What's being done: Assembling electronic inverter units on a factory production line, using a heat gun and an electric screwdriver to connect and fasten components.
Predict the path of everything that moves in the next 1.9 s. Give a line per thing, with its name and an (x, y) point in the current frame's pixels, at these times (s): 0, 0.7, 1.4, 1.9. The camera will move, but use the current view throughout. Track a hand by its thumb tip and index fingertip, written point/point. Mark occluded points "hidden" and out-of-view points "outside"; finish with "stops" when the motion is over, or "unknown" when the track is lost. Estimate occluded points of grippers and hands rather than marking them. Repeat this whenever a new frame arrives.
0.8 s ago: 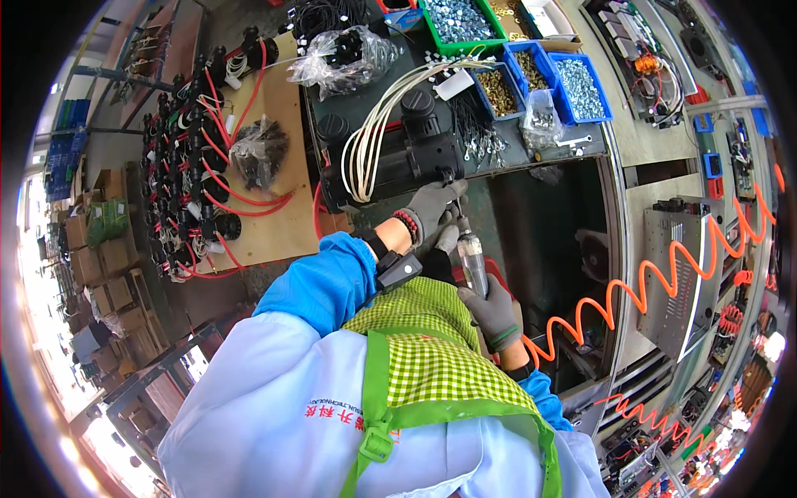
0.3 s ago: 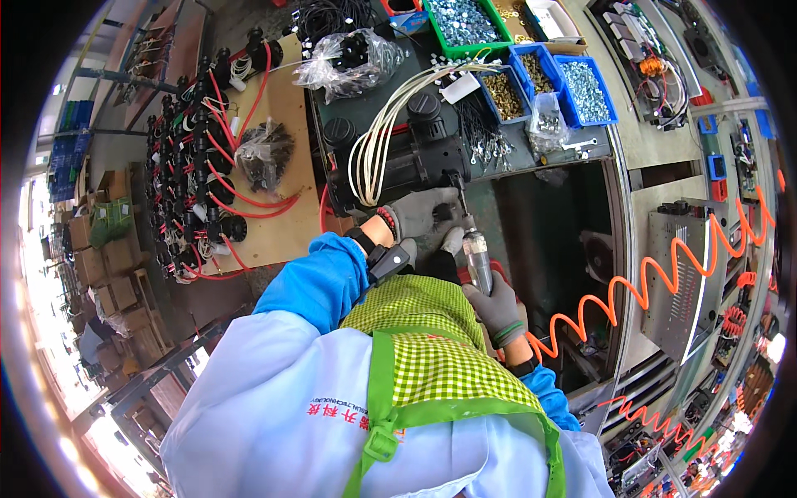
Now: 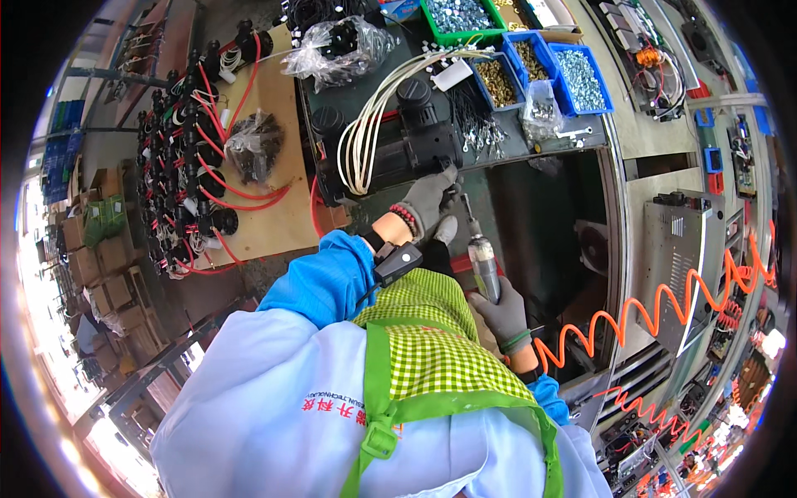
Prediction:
silver and black powered screwdriver with orange coiled hose: (482, 259) (479, 275) (460, 247) (460, 247)
left hand: (451, 169)/(459, 183) (453, 203)/(458, 210) (450, 188)/(451, 191) (449, 188)/(449, 191)
right hand: (472, 296)/(485, 289) (475, 311)/(488, 300) (453, 278)/(466, 275) (453, 277)/(467, 273)

